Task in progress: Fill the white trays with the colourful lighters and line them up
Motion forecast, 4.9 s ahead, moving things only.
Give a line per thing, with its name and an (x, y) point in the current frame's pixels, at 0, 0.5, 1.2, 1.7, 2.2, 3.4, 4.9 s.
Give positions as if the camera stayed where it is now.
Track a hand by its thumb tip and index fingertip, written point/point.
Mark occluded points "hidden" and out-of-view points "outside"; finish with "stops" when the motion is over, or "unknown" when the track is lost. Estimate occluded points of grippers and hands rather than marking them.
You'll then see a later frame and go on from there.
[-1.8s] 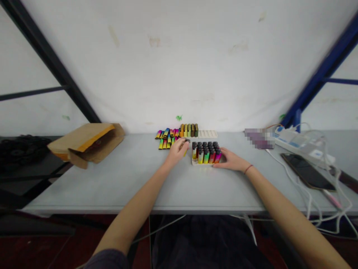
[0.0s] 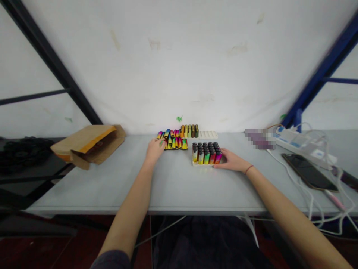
green and yellow lighter: (161, 143) (157, 146) (164, 141) (175, 143) (171, 144) (179, 145) (195, 157)
left hand: (166, 141)/(167, 140) (159, 148)/(157, 146) (164, 136)/(166, 141) (172, 132)/(178, 142) (169, 135)/(171, 145) (178, 136)/(180, 143) (195, 158)/(193, 154)

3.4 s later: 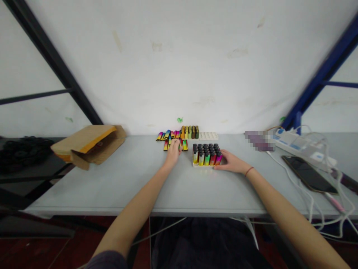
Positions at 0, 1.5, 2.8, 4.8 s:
white tray filled with lighters: (208, 158) (207, 158) (238, 144) (208, 132)
white slotted tray, mostly empty: (208, 136) (208, 136) (212, 145) hidden
green and yellow lighter: (179, 146) (196, 158) hidden hidden
left hand: (179, 137)/(180, 144) (196, 160)/(194, 156) (211, 153)/(213, 151) (172, 139)/(168, 143)
right hand: (213, 168)/(211, 154) (213, 168)/(210, 154) (240, 153)/(244, 152) unknown

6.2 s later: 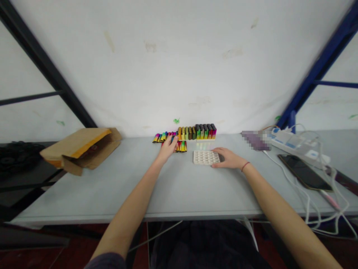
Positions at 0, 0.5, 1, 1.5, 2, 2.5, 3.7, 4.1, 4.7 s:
blue and yellow lighter: (172, 138) (173, 145) (173, 146) (172, 145) (185, 144) (211, 148) stops
green and yellow lighter: (183, 146) (183, 146) (183, 146) (183, 146) (183, 146) (183, 146) (184, 145) (186, 137) (191, 141)
left hand: (180, 133)/(177, 141) (170, 138)/(173, 147) (170, 138)/(173, 147) (170, 140)/(173, 147) (188, 139)/(187, 142) (213, 147)/(213, 145) (185, 145)/(182, 144) (186, 140)/(185, 136) (190, 132)/(193, 141)

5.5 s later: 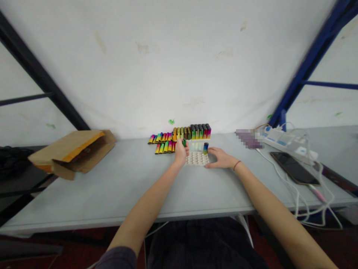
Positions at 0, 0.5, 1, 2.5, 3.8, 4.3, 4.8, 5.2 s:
green and yellow lighter: (185, 143) (185, 144) (203, 149) (206, 151) stops
left hand: (181, 137)/(185, 145) (181, 136)/(186, 145) (207, 147)/(207, 147) (183, 147)/(184, 148) (179, 135)/(185, 138) (179, 131)/(184, 143) (176, 136)/(180, 143) (176, 135)/(180, 144)

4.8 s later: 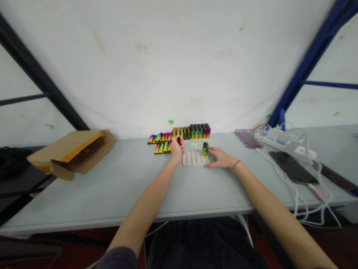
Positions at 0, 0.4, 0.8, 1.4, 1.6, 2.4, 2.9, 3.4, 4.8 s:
red and yellow lighter: (179, 141) (179, 142) (179, 142) (197, 146) (203, 150) (205, 153) stops
left hand: (176, 136)/(180, 143) (175, 135)/(179, 144) (174, 135)/(179, 143) (205, 145)/(204, 143) (207, 149)/(207, 146) (207, 153)/(208, 148) (180, 144)/(179, 145) (178, 147)/(180, 146) (175, 137)/(179, 142)

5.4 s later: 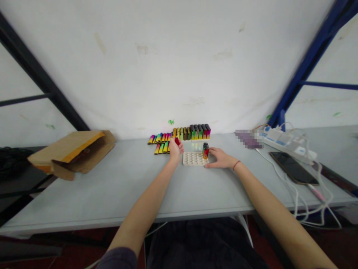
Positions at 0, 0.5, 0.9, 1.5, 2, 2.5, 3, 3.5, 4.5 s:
pink-red and yellow lighter: (177, 141) (204, 152) (206, 157) stops
purple and yellow lighter: (173, 147) (173, 147) (173, 147) (173, 146) (173, 144) (181, 140) (187, 143) (185, 145) (191, 144)
left hand: (173, 134)/(179, 141) (207, 150)/(206, 147) (209, 157)/(209, 152) (179, 143)/(178, 141) (172, 144)/(172, 146) (178, 133)/(182, 139) (182, 131)/(189, 142) (181, 136)/(186, 147) (191, 137)/(193, 143)

